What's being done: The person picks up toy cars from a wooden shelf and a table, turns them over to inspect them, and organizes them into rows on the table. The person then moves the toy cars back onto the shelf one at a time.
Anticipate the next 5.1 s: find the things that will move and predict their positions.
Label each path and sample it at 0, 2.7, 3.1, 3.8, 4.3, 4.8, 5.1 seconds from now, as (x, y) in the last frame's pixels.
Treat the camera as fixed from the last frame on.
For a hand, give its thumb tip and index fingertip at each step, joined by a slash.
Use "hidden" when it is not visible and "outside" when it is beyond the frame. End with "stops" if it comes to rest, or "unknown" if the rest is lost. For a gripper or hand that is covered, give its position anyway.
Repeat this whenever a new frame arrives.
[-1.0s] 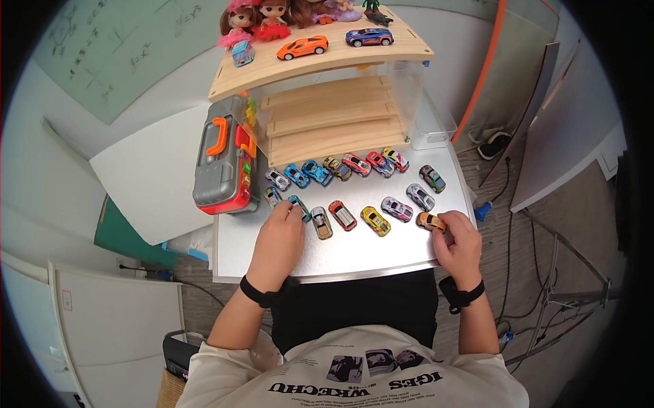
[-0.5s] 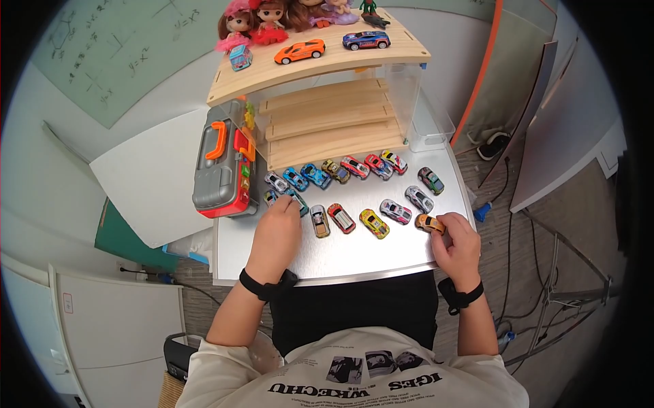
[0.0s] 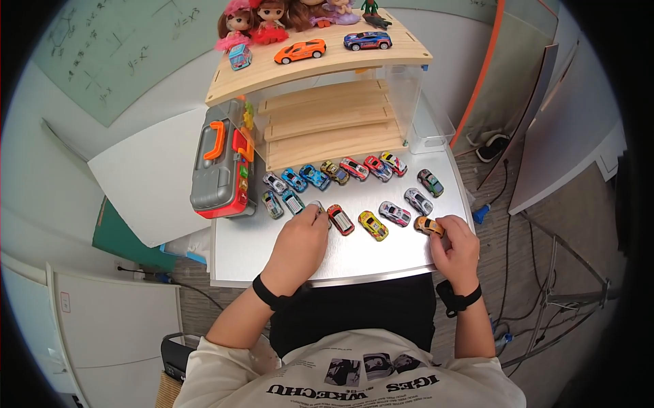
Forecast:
yellow toy car: (373, 225) (352, 183) (357, 191) stops
white and pink toy car: (394, 213) (394, 213) (387, 202) (374, 182) (377, 189) stops
left hand: (325, 234)/(326, 217) (365, 209)/(366, 202) (403, 224)/(398, 218) (387, 208)/(388, 200) (421, 213)/(423, 203) (414, 202)/(409, 197) (411, 239)/(414, 215)

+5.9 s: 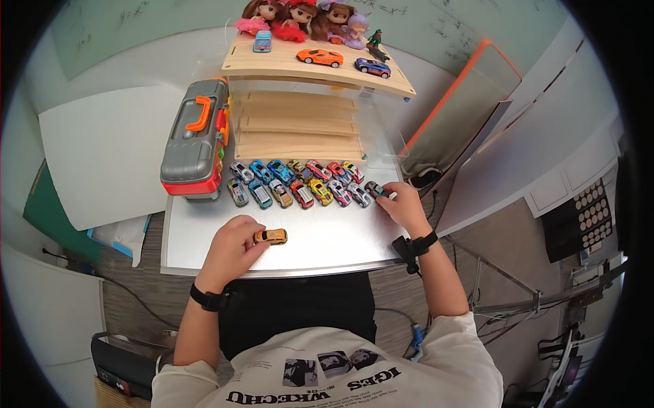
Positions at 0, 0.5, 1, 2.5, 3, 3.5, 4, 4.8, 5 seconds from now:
golden orange toy car: (271, 237) (268, 236) (272, 235) (275, 239) (273, 239) (271, 234) (269, 233) (281, 104) (276, 102)
left hand: (264, 246)/(262, 231) (263, 246)/(262, 229) (263, 244)/(262, 230) (264, 244)/(261, 231) (263, 245)/(265, 231) (264, 244)/(265, 227) (262, 241)/(262, 227) (253, 234)/(256, 222) (251, 234)/(254, 226)
right hand: (380, 198)/(384, 189) (355, 213)/(356, 205) (319, 240)/(318, 239) (321, 242)/(320, 241) (321, 242)/(321, 241) (319, 232)/(317, 235) (292, 238)/(293, 241) (279, 114)/(286, 112) (264, 95)/(271, 85)

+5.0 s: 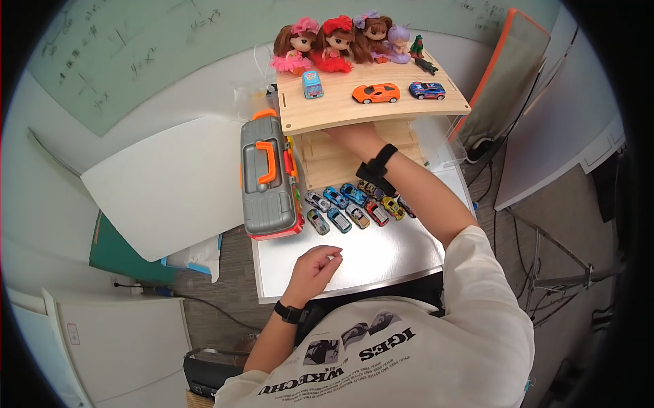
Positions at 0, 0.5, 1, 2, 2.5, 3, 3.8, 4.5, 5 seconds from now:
golden orange toy car: (338, 136) (325, 130) (314, 125) stops
gray-green toy car: (318, 222) (318, 222) (318, 222) (337, 179) hidden hidden (344, 120) stops
teal toy car with white roof: (339, 220) (339, 220) (339, 220) (339, 220) (339, 220) (339, 220) (336, 217) (362, 139) (368, 117)
left hand: (338, 261)/(340, 253) (339, 261)/(340, 253) (339, 262)/(340, 253) (336, 269)/(329, 273) stops
right hand: (321, 124)/(324, 110) (315, 120)/(316, 104) (326, 129)/(329, 120) (341, 187)/(351, 183) (349, 117)/(346, 108) (346, 117)/(345, 107) (345, 225)/(355, 217) (375, 151)/(378, 144) (385, 107)/(378, 100)

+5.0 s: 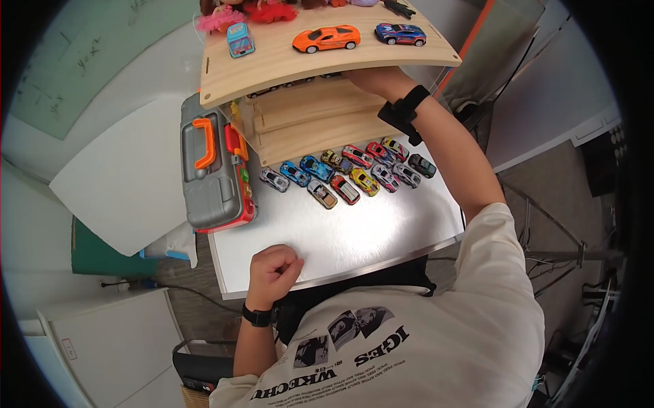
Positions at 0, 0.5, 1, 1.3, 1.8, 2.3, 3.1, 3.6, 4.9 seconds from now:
silver and tan toy car: (322, 193) (322, 193) (320, 194) (313, 203) (371, 67) (362, 72) (369, 68) stops
red toy car with white roof: (345, 188) (345, 188) (345, 188) (345, 188) (345, 188) (345, 188) (345, 188) (342, 208) (268, 118)
left hand: (298, 262)/(291, 267) (299, 261)/(291, 267) (299, 263)/(293, 268) (300, 262)/(294, 267) (304, 263)/(298, 269) (305, 262)/(300, 266) (310, 251)/(302, 256) (335, 220)/(333, 197) (352, 207)/(348, 207)
right hand: (350, 62)/(342, 55) (346, 69)/(344, 61) (331, 191)/(340, 183) (329, 211)/(336, 206) (385, 69)/(383, 65) (370, 51)/(366, 44) (355, 170)/(364, 164) (350, 215)/(357, 205) (279, 120)/(285, 111)

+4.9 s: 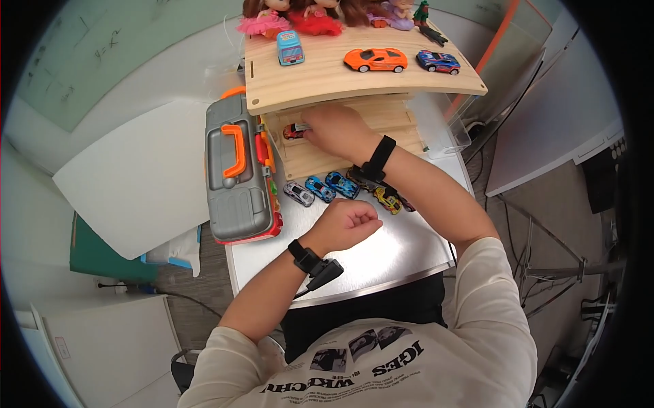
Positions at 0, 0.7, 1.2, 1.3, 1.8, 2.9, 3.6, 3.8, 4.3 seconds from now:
yellow toy car: (386, 199) (386, 199) (386, 199) (384, 194) (385, 192) (332, 122) stops
white and pink toy car: (406, 201) (406, 201) (406, 201) (406, 201) (406, 201) (406, 201) (405, 188) (399, 150) (364, 118)
right hand: (308, 134)/(314, 126) (308, 132)/(313, 123) (380, 184)/(390, 177) (387, 203)/(398, 195) (388, 200)/(396, 192) (344, 131)/(344, 117) (411, 201)/(419, 195) (402, 161)/(410, 153) (374, 123)/(376, 115)

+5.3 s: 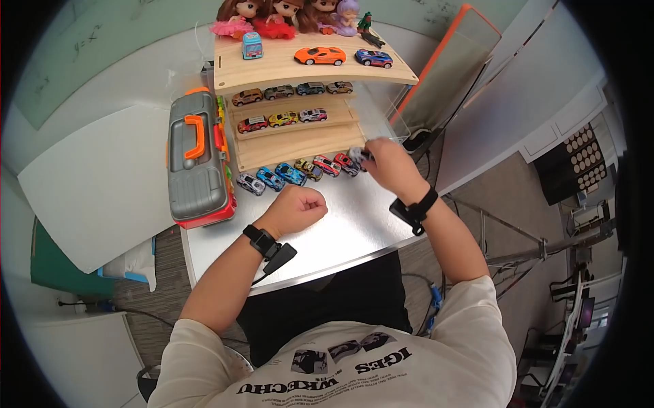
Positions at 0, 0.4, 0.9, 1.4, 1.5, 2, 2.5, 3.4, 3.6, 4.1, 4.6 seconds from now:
silver-white toy car: (360, 155) (341, 113) stops
dark green toy car: (380, 169) (380, 169) (380, 169) (380, 169) (378, 168) (348, 146) (256, 150) stops
yellow, white and red toy car: (356, 156) (356, 156) (356, 156) (356, 156) (356, 156) (356, 156) (356, 156) (359, 158) (360, 158) (331, 142) (283, 145)
right hand: (365, 162)/(370, 153) (353, 110)/(351, 110) (350, 110)/(347, 110) (374, 161)/(381, 156) (381, 174)/(387, 168) (350, 155)/(351, 143) (267, 152)/(267, 148) (364, 164)/(364, 160) (367, 166)/(368, 160) (340, 149)/(337, 140) (298, 144)/(292, 141)

